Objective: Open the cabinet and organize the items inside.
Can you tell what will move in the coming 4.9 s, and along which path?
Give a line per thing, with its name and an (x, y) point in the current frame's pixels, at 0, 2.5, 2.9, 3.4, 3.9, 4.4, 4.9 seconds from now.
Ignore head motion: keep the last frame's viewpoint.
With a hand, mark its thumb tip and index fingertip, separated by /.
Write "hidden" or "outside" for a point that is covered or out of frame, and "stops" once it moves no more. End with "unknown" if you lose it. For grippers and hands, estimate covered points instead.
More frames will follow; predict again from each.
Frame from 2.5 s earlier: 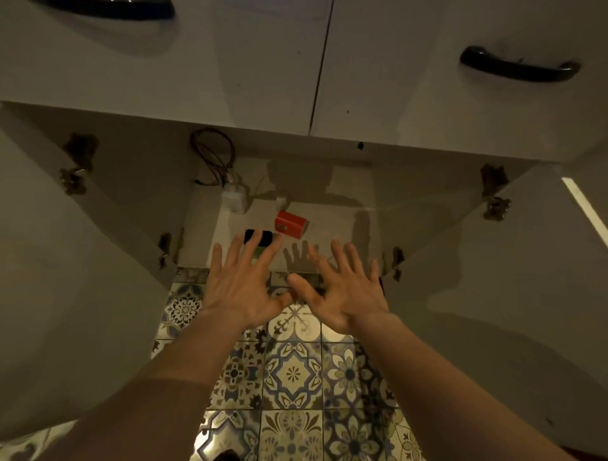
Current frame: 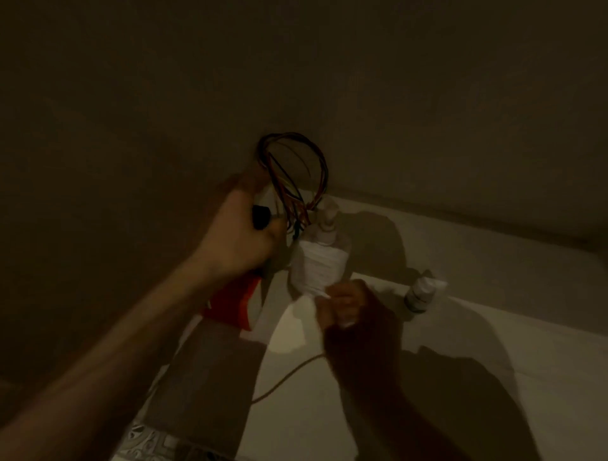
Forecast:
green tin with black top: (260, 221) (240, 235) stops
white pump bottle: (319, 259) (173, 371) (169, 364) stops
left hand: (291, 222)/(270, 178) (196, 388)/(153, 359) (401, 398)/(368, 324) (464, 382)/(431, 292) (455, 387)/(420, 296) outside/(461, 417) unknown
right hand: (317, 298)/(323, 289) (214, 301)/(200, 294) (404, 355)/(402, 308) (458, 357)/(472, 313) (449, 348)/(463, 306) outside unknown

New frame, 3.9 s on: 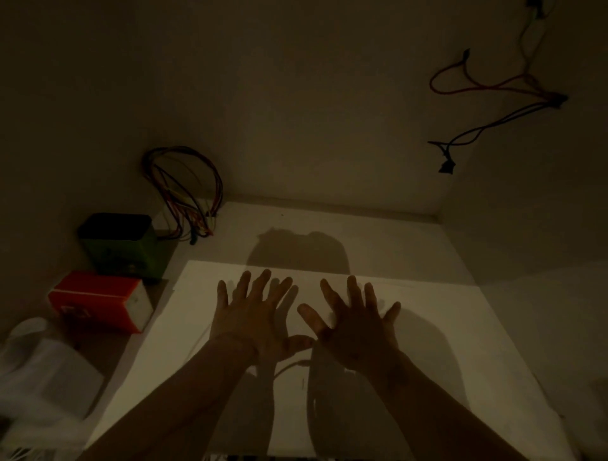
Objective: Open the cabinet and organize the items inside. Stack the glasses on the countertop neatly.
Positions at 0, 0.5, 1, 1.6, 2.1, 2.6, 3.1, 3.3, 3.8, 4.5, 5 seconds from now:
left hand: (312, 337)/(290, 272) outside/(290, 349) unknown
right hand: (306, 308)/(326, 275) (318, 429)/(341, 373) unknown

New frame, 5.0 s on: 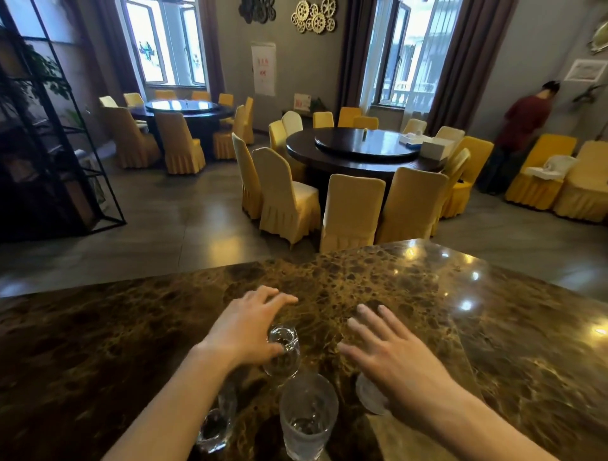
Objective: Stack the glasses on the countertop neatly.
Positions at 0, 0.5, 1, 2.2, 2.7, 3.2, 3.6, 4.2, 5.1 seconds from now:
short clear glass: (215, 418) (215, 418) (215, 418) (215, 418) (231, 410) (221, 428) (206, 429) (186, 441) (186, 441)
short clear glass: (282, 350) (302, 347) (319, 321) (311, 327) (303, 337) (201, 350) (174, 363) (165, 356) (165, 356)
tall textured glass: (308, 415) (308, 415) (308, 415) (308, 415) (308, 415) (308, 415) (308, 415) (318, 407) (266, 325)
tall textured glass: (374, 392) (374, 371) (402, 387) (389, 403) (389, 403) (390, 401) (390, 400) (391, 398) (280, 401)
left hand: (287, 346)/(301, 291) (302, 362)/(311, 325) (330, 338)/(315, 292) (249, 380)/(240, 324) (235, 435)/(242, 357) (217, 460)/(231, 385) outside/(219, 385) (336, 459)/(333, 343) (277, 329)/(272, 281)
right hand: (369, 377)/(332, 334) (379, 359)/(375, 338) (376, 437)/(395, 363) (361, 347)/(373, 292) (309, 344)/(287, 314) (209, 360)/(189, 322) (183, 376)/(165, 338) (390, 426)/(368, 343) (267, 429)/(255, 344)

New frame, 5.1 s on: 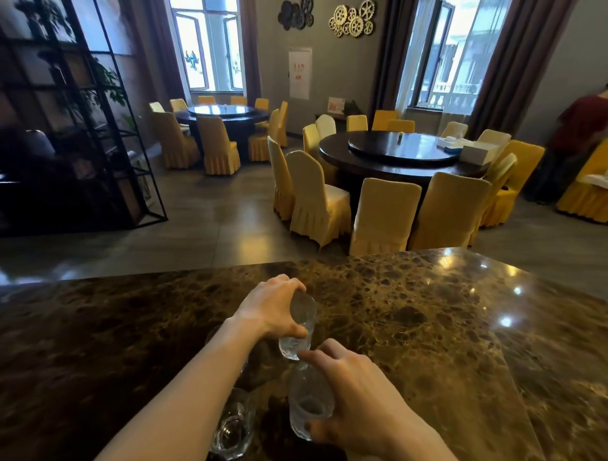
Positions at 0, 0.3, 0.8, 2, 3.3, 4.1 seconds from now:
short clear glass: (231, 426) (231, 426) (231, 426) (216, 427) (217, 460) outside
short clear glass: (215, 340) (215, 340) (215, 340) (207, 349) (128, 417) hidden
tall textured glass: (312, 399) (303, 398) (294, 390) (301, 385) stops
left hand: (309, 330)/(306, 283) (310, 329)/(307, 283) (309, 329)/(305, 284) (231, 369)/(253, 310) (185, 409)/(210, 353) outside
right hand: (301, 423)/(290, 341) (295, 417)/(284, 341) (284, 407)/(278, 334) (210, 428)/(185, 391) outside/(194, 421) outside

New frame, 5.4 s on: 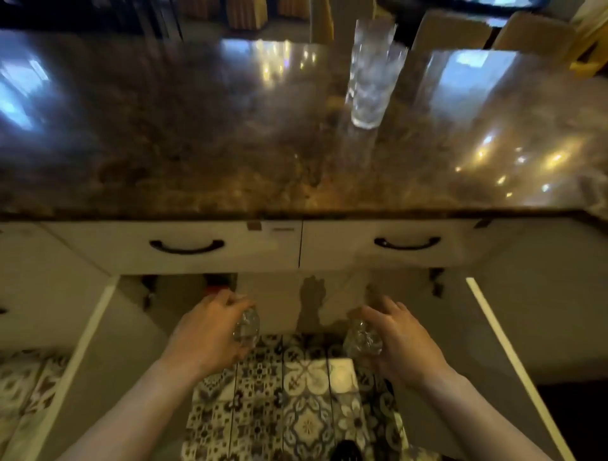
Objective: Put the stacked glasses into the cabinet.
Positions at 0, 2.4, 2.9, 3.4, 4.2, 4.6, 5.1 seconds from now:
short clear glass: (363, 339) hidden (280, 305) (280, 305) (280, 305) (280, 305) hidden
short clear glass: (244, 326) (285, 278) (284, 279) (282, 282) (282, 282) (282, 282) hidden
left hand: (256, 347)/(261, 297) (283, 288)/(285, 275) (289, 289)/(285, 269) (293, 301)/(285, 282) (306, 334)/(294, 311) (318, 366)/(302, 335) (376, 355)/(321, 265)

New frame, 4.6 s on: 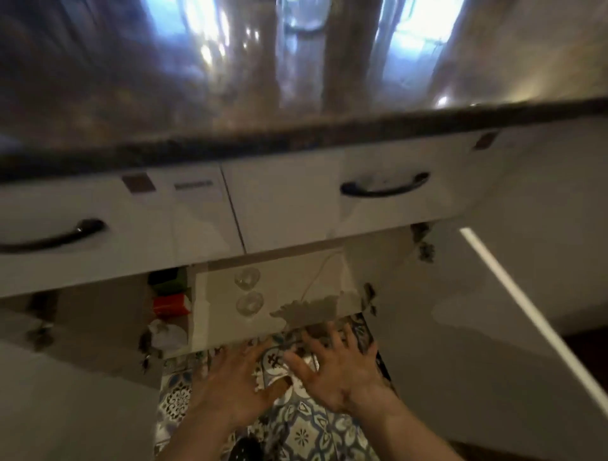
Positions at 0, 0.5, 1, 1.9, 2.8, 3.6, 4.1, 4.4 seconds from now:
tall textured glass: (305, 13) (305, 13) (305, 13) (305, 13) (305, 13) (306, 4) outside outside
left hand: (289, 378)/(267, 339) (360, 403)/(218, 205) unknown

